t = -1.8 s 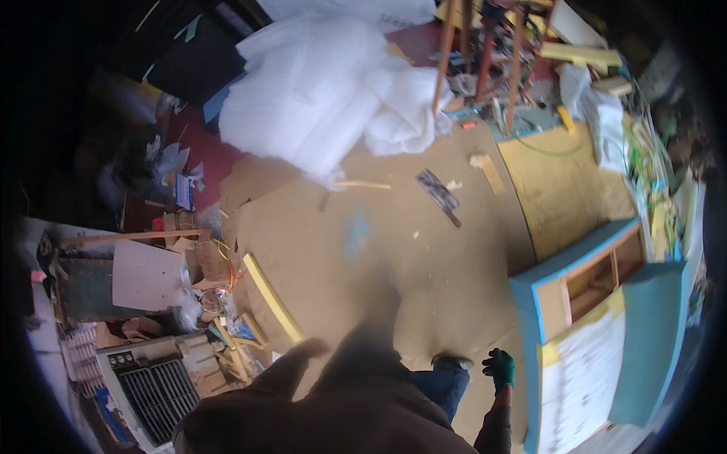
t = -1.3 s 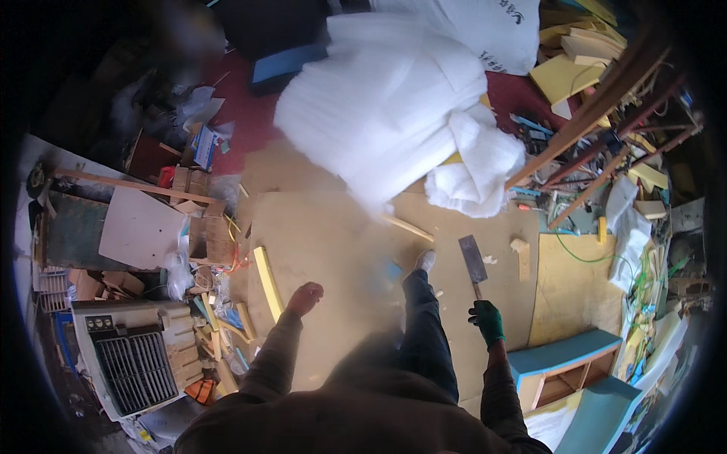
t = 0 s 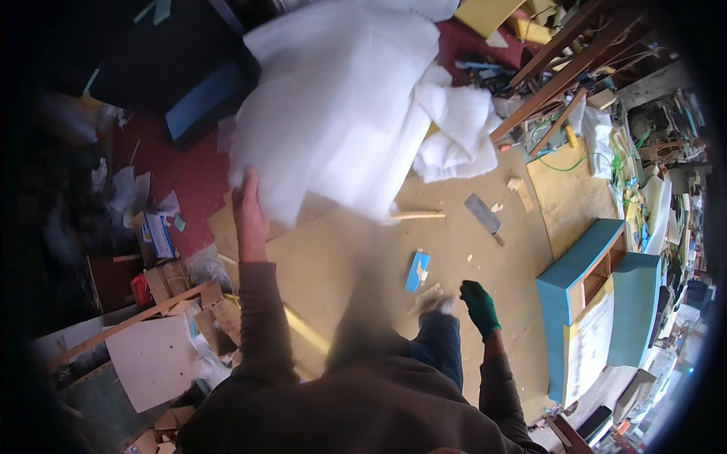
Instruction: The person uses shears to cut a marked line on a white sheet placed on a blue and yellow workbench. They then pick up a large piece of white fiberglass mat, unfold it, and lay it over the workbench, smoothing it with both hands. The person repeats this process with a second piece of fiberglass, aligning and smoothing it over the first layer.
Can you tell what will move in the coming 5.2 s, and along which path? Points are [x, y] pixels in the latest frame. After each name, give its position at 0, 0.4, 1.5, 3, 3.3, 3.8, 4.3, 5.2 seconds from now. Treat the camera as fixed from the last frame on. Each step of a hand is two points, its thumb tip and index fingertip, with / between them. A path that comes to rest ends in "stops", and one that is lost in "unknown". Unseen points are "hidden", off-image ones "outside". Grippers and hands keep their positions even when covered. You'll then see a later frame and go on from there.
large white fiber batting sheet: [335, 113] [373, 196] [491, 318] [518, 360] [510, 331] [513, 264] [497, 221] [500, 305]
left hand: [249, 172]/[261, 164] [433, 362]/[438, 347] [456, 258]/[453, 243] outside [514, 448]/[515, 438] [381, 271]/[373, 267] [370, 176]/[373, 175] [319, 377]/[292, 365]
right hand: [462, 292]/[462, 283] [502, 359]/[494, 337] outside outside [541, 443]/[546, 436] [576, 432]/[579, 428] [589, 429]/[589, 425] [577, 418]/[583, 410]

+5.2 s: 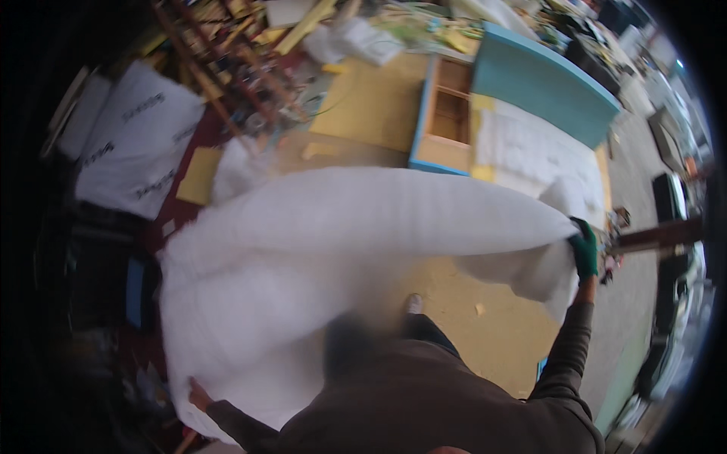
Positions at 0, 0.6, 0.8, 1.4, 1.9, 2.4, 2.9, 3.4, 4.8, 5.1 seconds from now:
large white fiber batting sheet: [329, 244] [453, 304] [523, 309] [625, 300] [603, 331] [565, 324] [627, 336] [618, 332] [574, 293] [560, 322]
left hand: [186, 374]/[184, 379] [443, 279]/[440, 251] [480, 291]/[480, 249] [606, 242]/[598, 231] [597, 331]/[599, 326] [582, 346]/[579, 344] [610, 289]/[614, 272] [540, 359]/[538, 337] [511, 315]/[520, 306] [489, 338]/[498, 325]
right hand: [571, 238]/[571, 222] [642, 291]/[646, 274] [685, 327]/[690, 308] [660, 360]/[666, 346] [602, 362]/[601, 357] [594, 339]/[591, 338] [638, 415]/[639, 406] [663, 389]/[664, 380] unknown

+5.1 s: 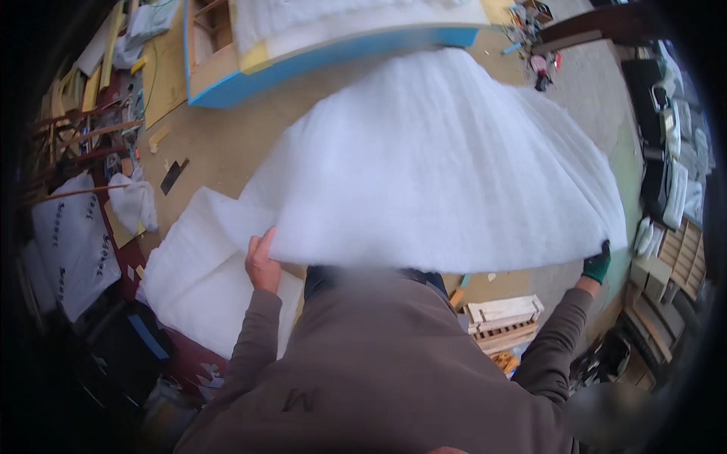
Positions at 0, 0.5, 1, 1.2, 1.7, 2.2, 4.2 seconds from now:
large white fiber batting sheet: [415, 176] [394, 197] [351, 144] [335, 125] [291, 67] [290, 157] outside
left hand: [272, 249]/[274, 230] [248, 230]/[253, 213] [219, 154]/[219, 161] [195, 146]/[197, 152] [127, 156]/[124, 149] [147, 218]/[147, 206] unknown
right hand: [606, 239]/[598, 234] [588, 233]/[583, 227] [586, 140]/[584, 140] [595, 123]/[592, 122] [639, 126]/[647, 115] [633, 149]/[626, 136] unknown

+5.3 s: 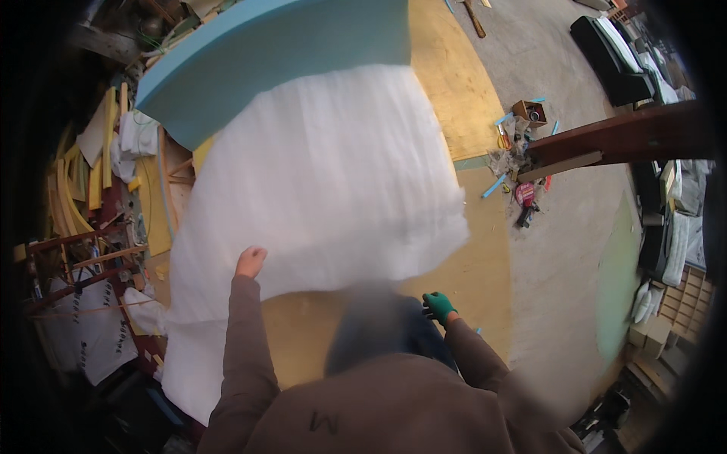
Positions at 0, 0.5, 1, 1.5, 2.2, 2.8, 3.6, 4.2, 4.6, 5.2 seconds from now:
large white fiber batting sheet: [324, 187] [324, 187] [301, 181] [319, 193] [313, 181] [311, 183] [321, 186] [322, 192] stops
left hand: [262, 250]/[262, 252] [351, 160]/[349, 166] [414, 96]/[401, 96] [392, 61]/[385, 65] [427, 89]/[421, 92] [428, 90]/[422, 91] [442, 143]/[437, 144] [427, 116]/[426, 106] [430, 115]/[426, 111] [430, 116]/[426, 118]
right hand: [425, 293]/[423, 297] [455, 228]/[461, 224] [440, 224]/[442, 228] [452, 235]/[451, 237] [464, 232]/[466, 239] [454, 238]/[457, 240] [462, 146]/[461, 144] [423, 105]/[425, 106] [412, 78]/[414, 69] [447, 152]/[444, 139]

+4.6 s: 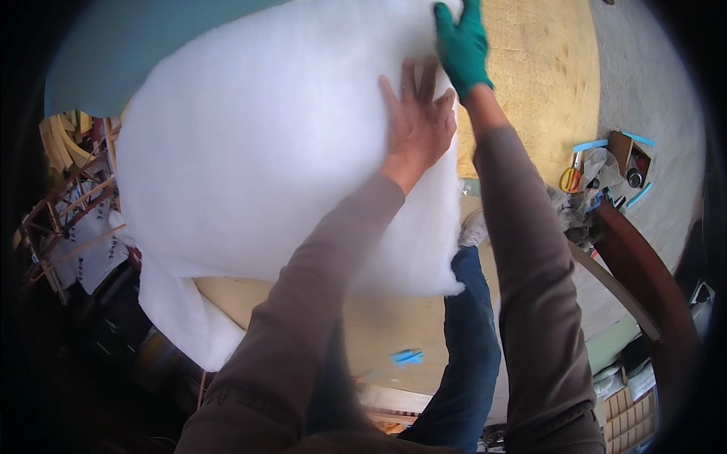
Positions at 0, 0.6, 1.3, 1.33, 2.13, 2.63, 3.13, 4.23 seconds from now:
large white fiber batting sheet: [278, 153] [274, 165] [249, 163] [249, 163] [249, 163] [249, 163] [249, 163] [271, 166]
left hand: [451, 110]/[447, 95] [451, 108]/[444, 107] [255, 287]/[255, 271] [247, 296]/[247, 283] [215, 337]/[218, 336] [151, 312]/[154, 309] [117, 306]/[120, 305] [136, 226]/[136, 222]
right hand: [429, 16]/outside [451, 200]/[457, 175] [528, 306]/[531, 293] [513, 311]/[517, 298] [296, 329]/[302, 318] [210, 303]/[216, 292] [183, 279]/[188, 267] [141, 208]/[152, 207]

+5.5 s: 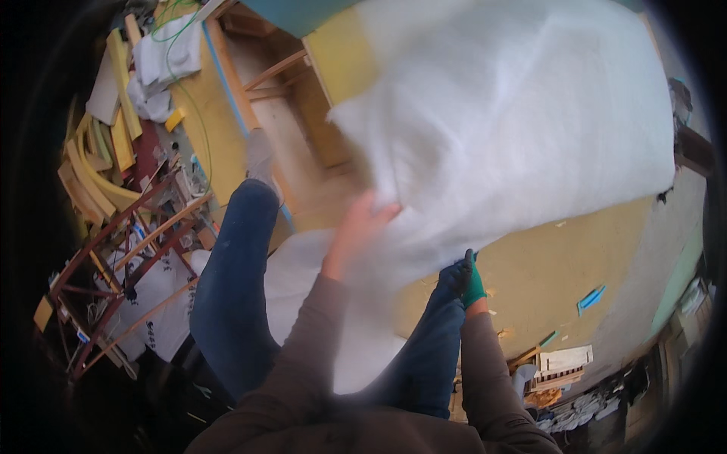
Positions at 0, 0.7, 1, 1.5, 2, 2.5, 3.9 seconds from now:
large white fiber batting sheet: [477, 148] [487, 135] [496, 139] [507, 129] [518, 139] [512, 146] [455, 161]
left hand: [391, 205]/[389, 192] [367, 170]/[359, 168] [382, 193]/[368, 194] [374, 180]/[370, 182] [384, 162]/[381, 153] [382, 211]/[384, 205] [345, 209]/[352, 209]
right hand: [466, 249]/[460, 255] [452, 241]/[452, 250] [441, 260]/[442, 264] [387, 143]/[403, 150] [422, 191]/[430, 201] [415, 247]/[434, 262] [458, 260]/[459, 253]

